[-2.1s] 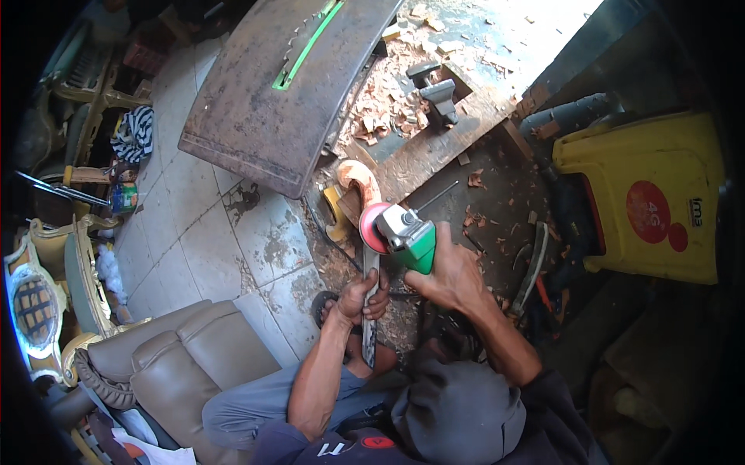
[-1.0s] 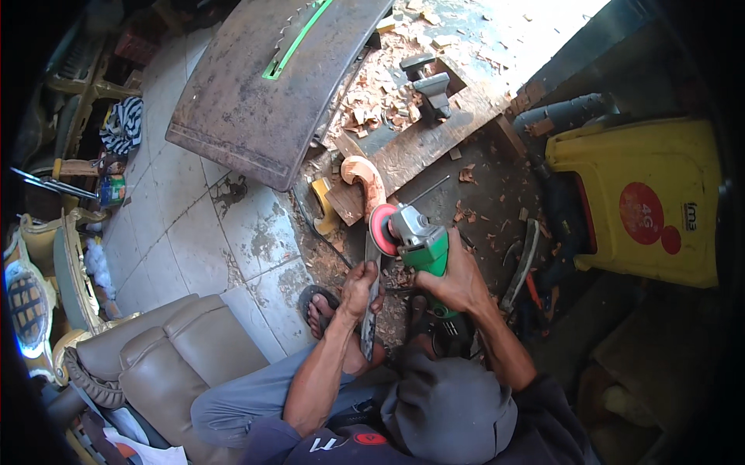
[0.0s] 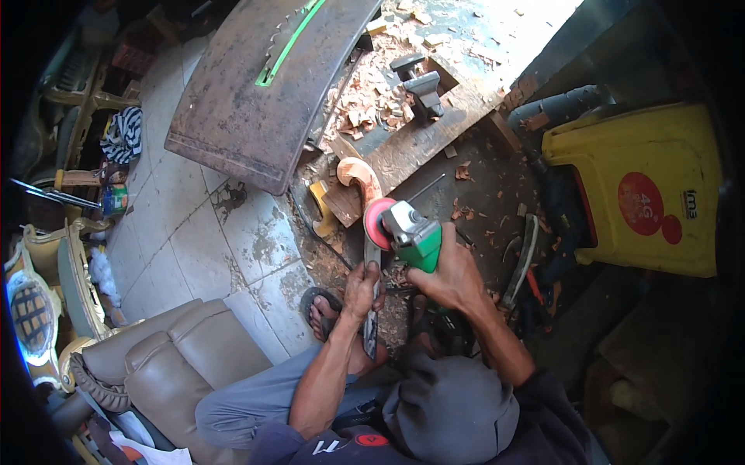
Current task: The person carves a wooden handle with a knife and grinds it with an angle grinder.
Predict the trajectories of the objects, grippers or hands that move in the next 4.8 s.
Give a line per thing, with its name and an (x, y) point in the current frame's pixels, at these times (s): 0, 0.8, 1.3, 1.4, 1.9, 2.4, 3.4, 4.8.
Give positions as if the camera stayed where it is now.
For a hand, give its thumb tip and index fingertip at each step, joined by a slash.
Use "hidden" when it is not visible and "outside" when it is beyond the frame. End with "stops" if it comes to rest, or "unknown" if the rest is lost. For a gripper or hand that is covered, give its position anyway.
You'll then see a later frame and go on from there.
long knife with curved wooden handle: (372, 256) (379, 265) (382, 268) (382, 262) (379, 256) (379, 254) (381, 256) (385, 270)
left hand: (374, 262)/(378, 274) (381, 263)/(380, 264) (382, 260)/(384, 261) (381, 259)/(383, 261) (380, 259)/(384, 272) (379, 261)/(384, 276) (381, 261)/(385, 269) (387, 263)/(386, 260)

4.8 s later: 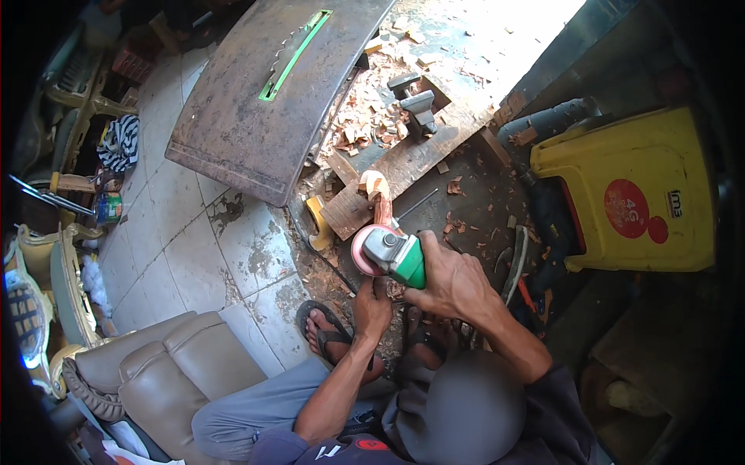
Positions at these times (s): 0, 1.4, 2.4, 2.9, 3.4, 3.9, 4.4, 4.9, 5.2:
green angle grinder with red disc: (399, 257) (418, 249) (444, 245) (427, 251) (424, 254) (424, 250) (429, 241) (434, 243) (436, 247)
long knife with curved wooden handle: (380, 282) (344, 255) (344, 268) (353, 275) (356, 272) (356, 271) (358, 269) stops
left hand: (382, 276)/(380, 273) (337, 259)/(333, 268) (339, 273)/(324, 281) (348, 280)/(334, 293) (351, 278)/(336, 291) (351, 277)/(336, 291) (355, 279)/(340, 286) stops
right hand: (412, 283)/(430, 246) (413, 280)/(431, 245) (435, 275)/(459, 241) (424, 286)/(450, 240) (427, 286)/(451, 242) (424, 283)/(450, 240) (428, 277)/(452, 236) (434, 278)/(459, 235) (437, 277)/(463, 238)

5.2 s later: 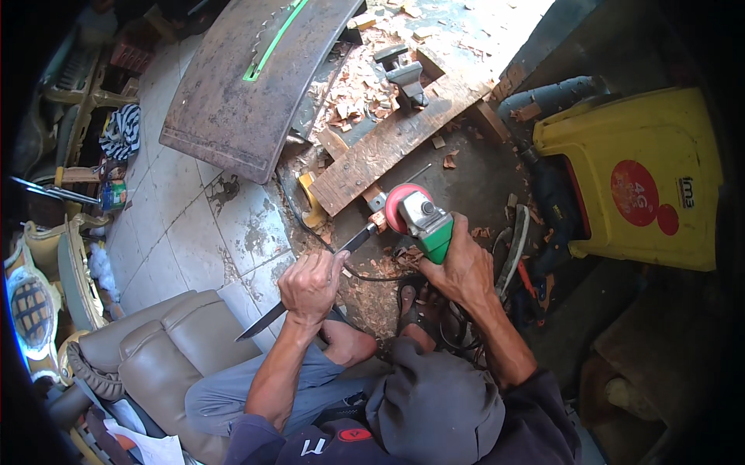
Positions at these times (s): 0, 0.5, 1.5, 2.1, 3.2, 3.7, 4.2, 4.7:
green angle grinder with red disc: (427, 224) (429, 227) (423, 226) (419, 235) (424, 248) (423, 252) (443, 237) (420, 226)
long knife with curved wooden handle: (350, 245) (352, 248) (357, 250) (360, 258) (363, 259) (359, 261) (348, 239) (349, 238)
left hand: (346, 255)/(328, 269) (347, 257)/(328, 271) (353, 259)/(333, 271) (354, 263)/(334, 273) (357, 263)/(337, 273) (354, 264)/(336, 273) (342, 243)/(324, 257) (342, 237)/(325, 251)
right hand: (428, 256)/(456, 216) (432, 260)/(457, 224) (427, 261)/(450, 227) (422, 270)/(446, 232) (426, 279)/(448, 236) (421, 287)/(448, 247) (431, 269)/(465, 228) (417, 261)/(446, 216)

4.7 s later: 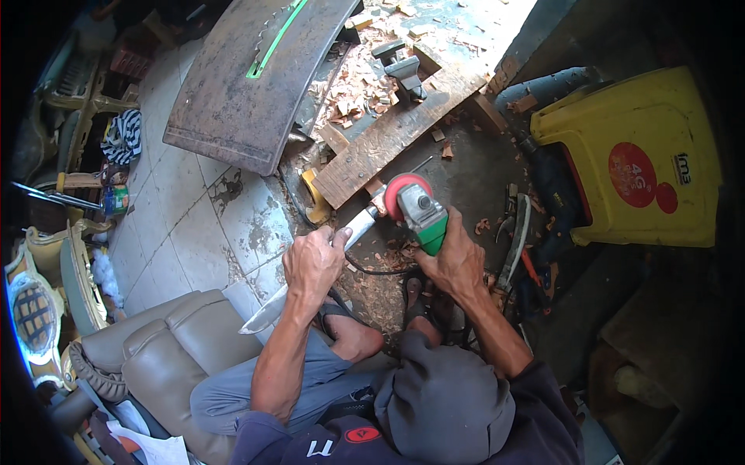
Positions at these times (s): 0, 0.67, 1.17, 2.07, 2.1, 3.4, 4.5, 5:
green angle grinder with red disc: (424, 216) (422, 217) (421, 213) (421, 205) (419, 206) (428, 198) (424, 205) (423, 207)

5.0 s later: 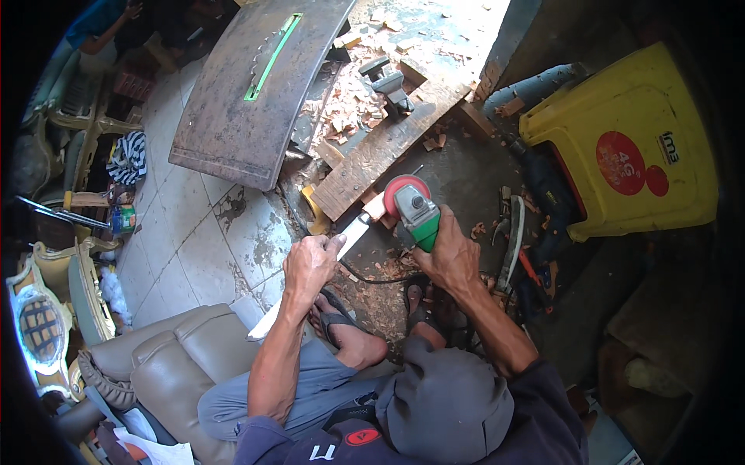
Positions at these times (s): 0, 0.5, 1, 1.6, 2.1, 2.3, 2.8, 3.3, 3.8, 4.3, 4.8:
right hand: (420, 251)/(441, 205) (422, 247)/(443, 201) (427, 241)/(445, 198) (427, 236)/(443, 199) (429, 233)/(444, 197) (432, 233)/(447, 199) (428, 237)/(447, 197) (424, 243)/(446, 201) (419, 245)/(443, 202) (419, 245)/(443, 200) (416, 250)/(439, 204)

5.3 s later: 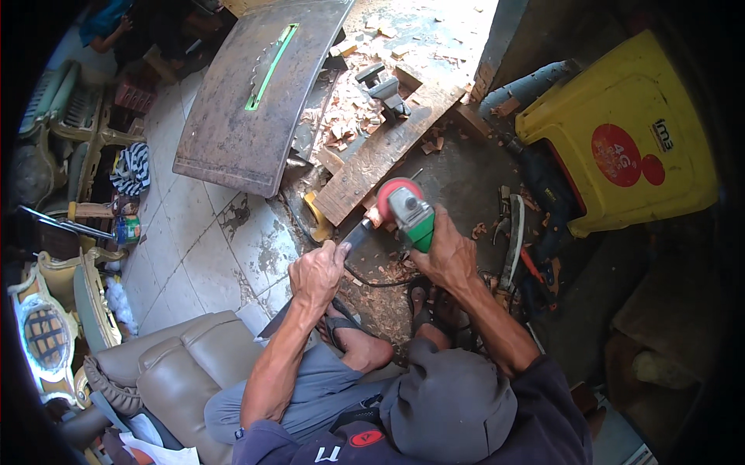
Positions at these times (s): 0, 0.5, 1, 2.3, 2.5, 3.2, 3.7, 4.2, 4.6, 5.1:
right hand: (418, 249)/(439, 204) (420, 243)/(441, 201) (425, 241)/(443, 206) (428, 242)/(444, 209) (429, 242)/(444, 205) (429, 235)/(440, 199) (426, 233)/(437, 198) (424, 244)/(440, 202) (420, 249)/(438, 207) (416, 247)/(432, 204)

